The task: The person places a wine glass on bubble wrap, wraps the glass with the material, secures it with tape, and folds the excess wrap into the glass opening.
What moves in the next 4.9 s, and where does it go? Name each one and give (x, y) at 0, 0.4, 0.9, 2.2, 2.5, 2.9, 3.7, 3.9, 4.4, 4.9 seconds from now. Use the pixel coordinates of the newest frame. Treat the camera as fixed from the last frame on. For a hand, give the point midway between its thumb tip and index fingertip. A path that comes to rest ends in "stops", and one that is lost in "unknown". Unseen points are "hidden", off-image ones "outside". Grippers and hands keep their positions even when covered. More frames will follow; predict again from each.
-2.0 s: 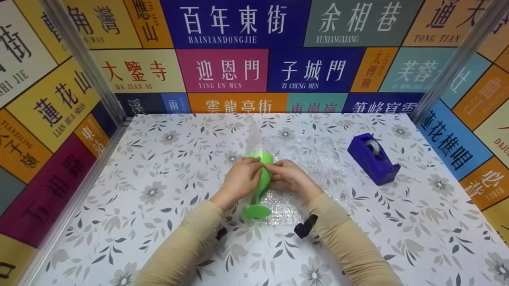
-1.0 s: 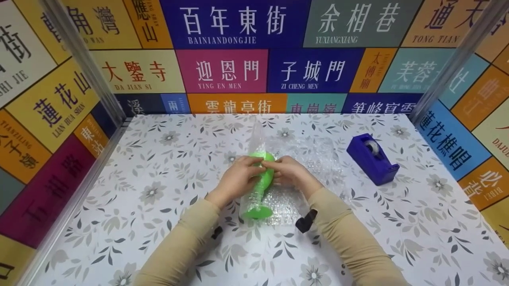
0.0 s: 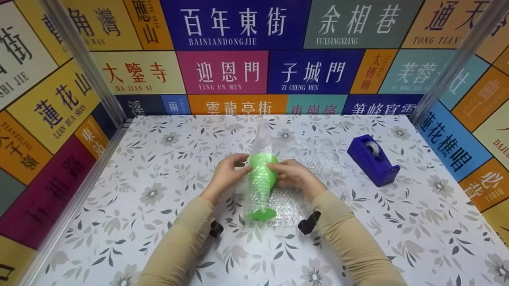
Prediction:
left hand: (256, 157) (253, 159) (259, 163) (266, 163) (267, 163) (267, 163) (265, 163) (268, 164) (267, 164) (260, 165)
right hand: (274, 164) (274, 165) (275, 165) (288, 155) (282, 167) (279, 173) (286, 174) (288, 174) (288, 177) (283, 179)

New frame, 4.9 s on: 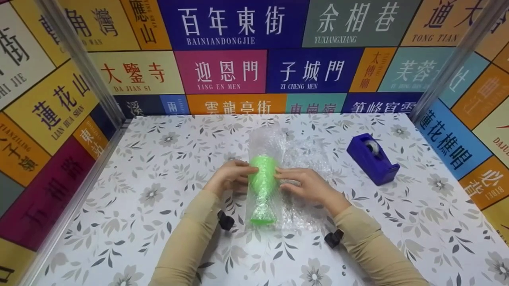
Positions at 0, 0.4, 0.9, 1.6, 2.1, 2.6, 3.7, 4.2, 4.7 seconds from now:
green plastic wine glass: (262, 188) (265, 189) (268, 189) (271, 189) (273, 189) (276, 189) (280, 190) (282, 189) (284, 190)
clear bubble wrap sheet: (284, 182) (284, 182) (287, 182) (288, 182) (289, 182) (291, 182) stops
left hand: (259, 165) (262, 164) (266, 164) (268, 164) (269, 162) (271, 163) (272, 162) (275, 165) (280, 166)
right hand: (282, 178) (286, 176) (290, 164) (291, 163) (292, 164) (292, 165) (291, 168) (293, 167) (297, 167)

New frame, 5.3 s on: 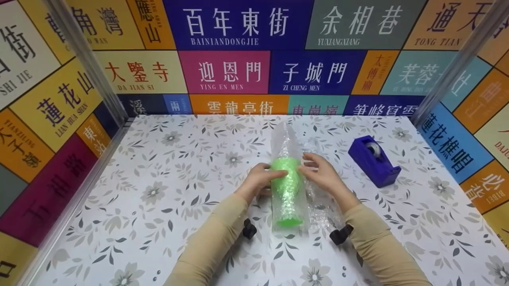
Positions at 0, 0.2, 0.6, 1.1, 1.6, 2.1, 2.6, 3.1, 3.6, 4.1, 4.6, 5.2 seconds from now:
green plastic wine glass: (286, 190) (287, 190) (287, 191) (289, 190) (282, 193) (270, 194) (268, 194) (271, 193) (274, 195) (274, 194) (278, 194) (279, 194)
clear bubble wrap sheet: (297, 182) (297, 182) (297, 183) (298, 182) (292, 184) (280, 185) (278, 185) (280, 185) (281, 185) stops
left hand: (284, 166) (284, 166) (283, 166) (286, 167) (280, 168) (268, 170) (266, 169) (268, 170) (271, 169) (272, 169) (270, 170) (275, 171)
right hand: (304, 157) (298, 162) (293, 174) (300, 176) (293, 177) (281, 178) unknown

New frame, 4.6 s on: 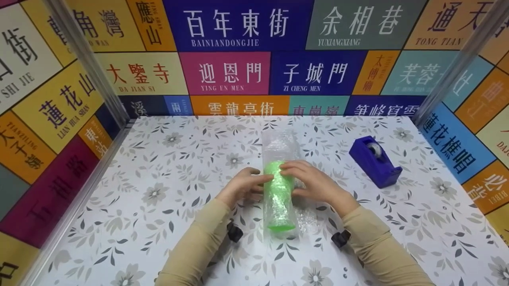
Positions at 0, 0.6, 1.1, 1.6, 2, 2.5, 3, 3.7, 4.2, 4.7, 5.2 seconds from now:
right hand: (291, 180) (294, 180) (286, 180) (294, 180) (298, 179) (309, 167) (310, 173) (303, 178) (301, 179) (302, 175) (306, 168)

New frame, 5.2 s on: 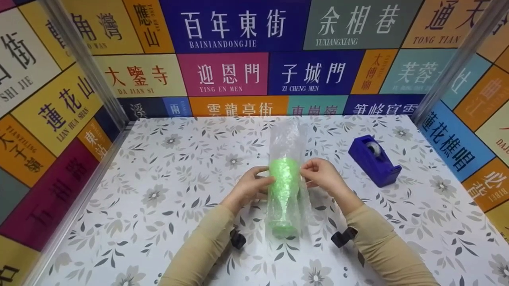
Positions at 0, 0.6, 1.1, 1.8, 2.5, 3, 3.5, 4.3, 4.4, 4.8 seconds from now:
green plastic wine glass: (283, 195) (275, 195) stops
clear bubble wrap sheet: (285, 183) (278, 184) stops
left hand: (277, 170) (271, 170) (267, 168) (280, 174) (285, 181) stops
right hand: (305, 168) (292, 172) (285, 172) (284, 172) (285, 175) (295, 172) (317, 169) (371, 156) (377, 155) (392, 151)

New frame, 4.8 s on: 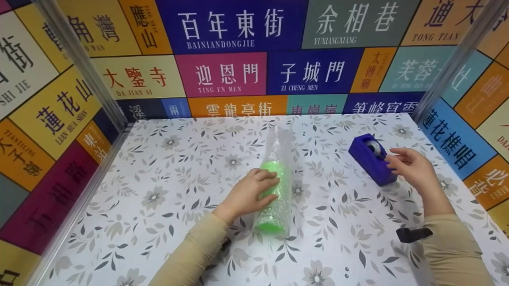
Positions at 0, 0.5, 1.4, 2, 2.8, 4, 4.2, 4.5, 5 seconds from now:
strip of clear tape: hidden hidden (387, 158) (386, 158) (387, 158) (394, 164) (393, 165) stops
right hand: (392, 149) (398, 150) (395, 158) (396, 159) (395, 156) (402, 164) (400, 164) (398, 166) (400, 170)

